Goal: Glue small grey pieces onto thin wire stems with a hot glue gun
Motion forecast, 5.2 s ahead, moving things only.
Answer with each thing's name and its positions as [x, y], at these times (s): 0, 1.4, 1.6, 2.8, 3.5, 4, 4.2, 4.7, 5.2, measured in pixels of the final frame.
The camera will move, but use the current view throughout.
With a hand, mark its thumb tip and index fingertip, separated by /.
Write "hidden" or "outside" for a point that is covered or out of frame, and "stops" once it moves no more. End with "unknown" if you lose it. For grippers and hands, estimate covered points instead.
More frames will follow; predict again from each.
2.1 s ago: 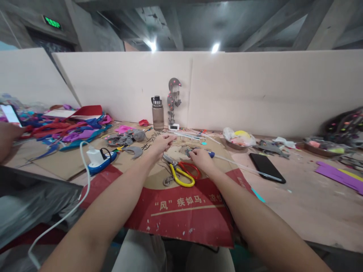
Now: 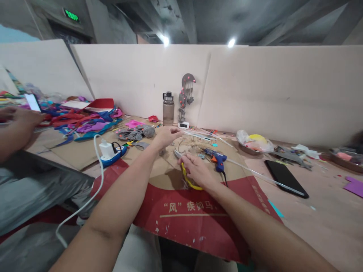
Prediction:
grey twine-wrapped bud on a stem: hidden [186, 134] [179, 131] [167, 125] [158, 120] [158, 115] [175, 124] [187, 128] [196, 135]
length of grey twine: [183, 170] [184, 173] [181, 174] [151, 187] [140, 210] [144, 215] [149, 220] [157, 197] [165, 193]
left hand: [184, 135]/[182, 138] [188, 140]/[192, 135] [181, 130]/[182, 127] [165, 117]/[170, 118] [151, 108]/[162, 118] [151, 107]/[163, 113] [170, 116]/[178, 119] [184, 131]/[185, 125] [192, 140]/[192, 133]
right hand: [181, 158]/[178, 166] [183, 156]/[182, 157] unknown

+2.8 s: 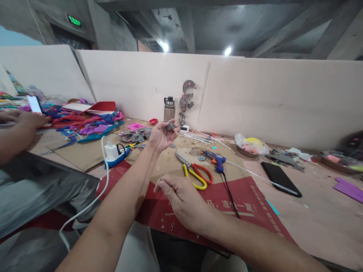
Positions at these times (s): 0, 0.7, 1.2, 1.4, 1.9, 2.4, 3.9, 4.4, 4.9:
grey twine-wrapped bud on a stem: [171, 128] [163, 123] [163, 118] [179, 126] [190, 130] [198, 136] [195, 144] [181, 122] [185, 132]
length of grey twine: [158, 185] [146, 208] [147, 215] [153, 219] [162, 195] [169, 192] hidden [189, 188] [190, 188]
left hand: [169, 120]/[174, 121] [157, 112]/[168, 121] [157, 110]/[169, 116] [174, 119]/[181, 122] [188, 133]/[188, 127] [195, 141]/[194, 135] [193, 145]/[196, 143] [178, 125]/[177, 123] [180, 130]/[178, 129]
right hand: [161, 182]/[159, 195] [142, 225]/[134, 244] outside outside [197, 141]/[198, 134] [198, 140]/[198, 137] unknown

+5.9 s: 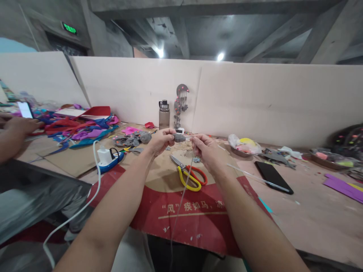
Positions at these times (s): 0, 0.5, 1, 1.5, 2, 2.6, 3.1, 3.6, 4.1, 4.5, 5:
grey twine-wrapped bud on a stem: [179, 138] [185, 139] [181, 140] [174, 129] [161, 125] [184, 143] [183, 146] [179, 139] [171, 134] [178, 138] [180, 141]
length of grey twine: [184, 189] [179, 190] [183, 191] [179, 193] [187, 195] [174, 191] [178, 191] [188, 186] [199, 183] [189, 187] [179, 189]
left hand: [175, 139]/[175, 135] [179, 140]/[179, 135] [178, 141]/[177, 138] [168, 132]/[166, 129] [158, 124]/[155, 129] [180, 140]/[180, 138] [180, 144]/[180, 142] [174, 138]/[174, 136] [167, 133]/[165, 132] [174, 135]/[173, 133] [176, 139]/[176, 137]
right hand: [191, 139]/[190, 144] [181, 147]/[180, 145] [191, 139]/[190, 143] [179, 151]/[179, 154] [190, 150]/[191, 153] [181, 153]/[180, 142] [186, 143]/[182, 147] [187, 143]/[186, 150] [216, 131]/[215, 139] [191, 152]/[189, 142] [184, 147]/[185, 148]

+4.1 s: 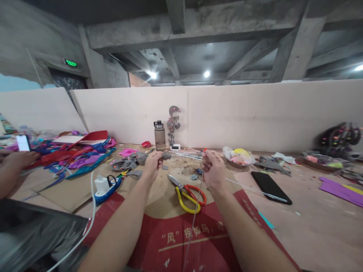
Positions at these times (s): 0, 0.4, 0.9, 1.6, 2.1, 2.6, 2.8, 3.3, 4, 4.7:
grey twine-wrapped bud on a stem: [166, 156] [173, 159] [175, 163] [163, 151] [177, 166] [167, 154] [179, 164] [176, 164] [179, 164] [177, 167]
length of grey twine: [196, 206] [187, 209] [178, 214] [179, 220] [181, 219] [176, 218] [174, 217] [185, 214] [167, 214] [178, 216]
left hand: [163, 155]/[161, 154] [169, 157]/[168, 155] [171, 161]/[171, 159] [162, 154]/[160, 152] [174, 164]/[174, 162] [163, 155]/[163, 153] [174, 162]/[174, 159] [172, 162]/[172, 160] [175, 163]/[175, 161] [173, 165]/[173, 162]
right hand: [206, 152]/[206, 158] [186, 173]/[184, 162] [179, 168]/[180, 169] [175, 176]/[174, 181] [178, 171]/[177, 168] [179, 178]/[177, 180] [184, 174]/[181, 158] [188, 159]/[186, 163] [178, 177]/[176, 159] [177, 171]/[177, 170]

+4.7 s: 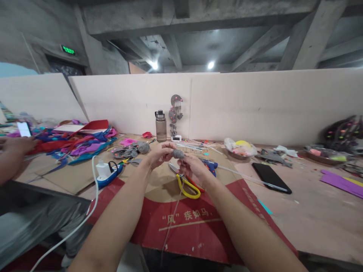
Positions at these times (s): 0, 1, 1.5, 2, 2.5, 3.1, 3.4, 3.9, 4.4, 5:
grey twine-wrapped bud on a stem: [178, 154] [181, 154] [179, 157] [178, 150] [178, 150] [183, 152] [180, 155] [164, 139] [180, 151] [181, 155]
length of grey twine: [179, 199] [173, 202] [184, 200] [180, 203] [185, 202] [167, 202] [182, 202] [182, 202] [176, 198] [184, 196]
left hand: [175, 152]/[174, 150] [176, 152]/[176, 150] [176, 154]/[176, 152] [173, 148]/[173, 146] [174, 149]/[174, 146] [178, 150]/[177, 148] [177, 152]/[177, 150] [160, 139]/[159, 139] [175, 149]/[175, 148] [178, 152]/[178, 151]
right hand: [178, 157]/[178, 157] [182, 164]/[178, 148] [188, 147]/[188, 152] [183, 161]/[182, 149] [187, 150]/[186, 152] [179, 163]/[176, 154] [187, 149]/[188, 153] [187, 159]/[185, 158] [181, 157]/[181, 158] [185, 151]/[186, 156]

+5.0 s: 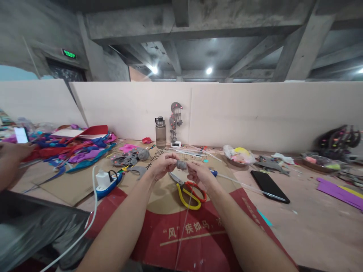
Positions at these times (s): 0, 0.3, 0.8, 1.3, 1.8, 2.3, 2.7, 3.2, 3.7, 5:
grey twine-wrapped bud on a stem: [181, 165] [172, 152] [171, 152] [167, 153] [179, 164] [169, 153] [165, 150] [179, 159] [163, 150] [161, 149]
length of grey twine: [184, 208] [192, 200] [209, 189] [234, 179] [185, 211] [206, 190] [229, 163] [187, 201] [257, 163] [266, 182]
left hand: [179, 162]/[178, 161] [169, 153]/[168, 151] [167, 153]/[165, 151] [164, 152]/[164, 150] [174, 160]/[175, 158] [166, 153]/[166, 152] [162, 151]/[161, 149] [175, 157]/[174, 155] [161, 149]/[159, 149] [159, 149]/[156, 149]
right hand: [186, 162]/[187, 166] [188, 160]/[189, 165] [224, 150]/[226, 157] [238, 170]/[237, 169] [171, 171]/[171, 162] [208, 155]/[205, 162] [253, 156]/[251, 167] [180, 163]/[179, 162] [272, 130]/[267, 142] [249, 156]/[247, 167]

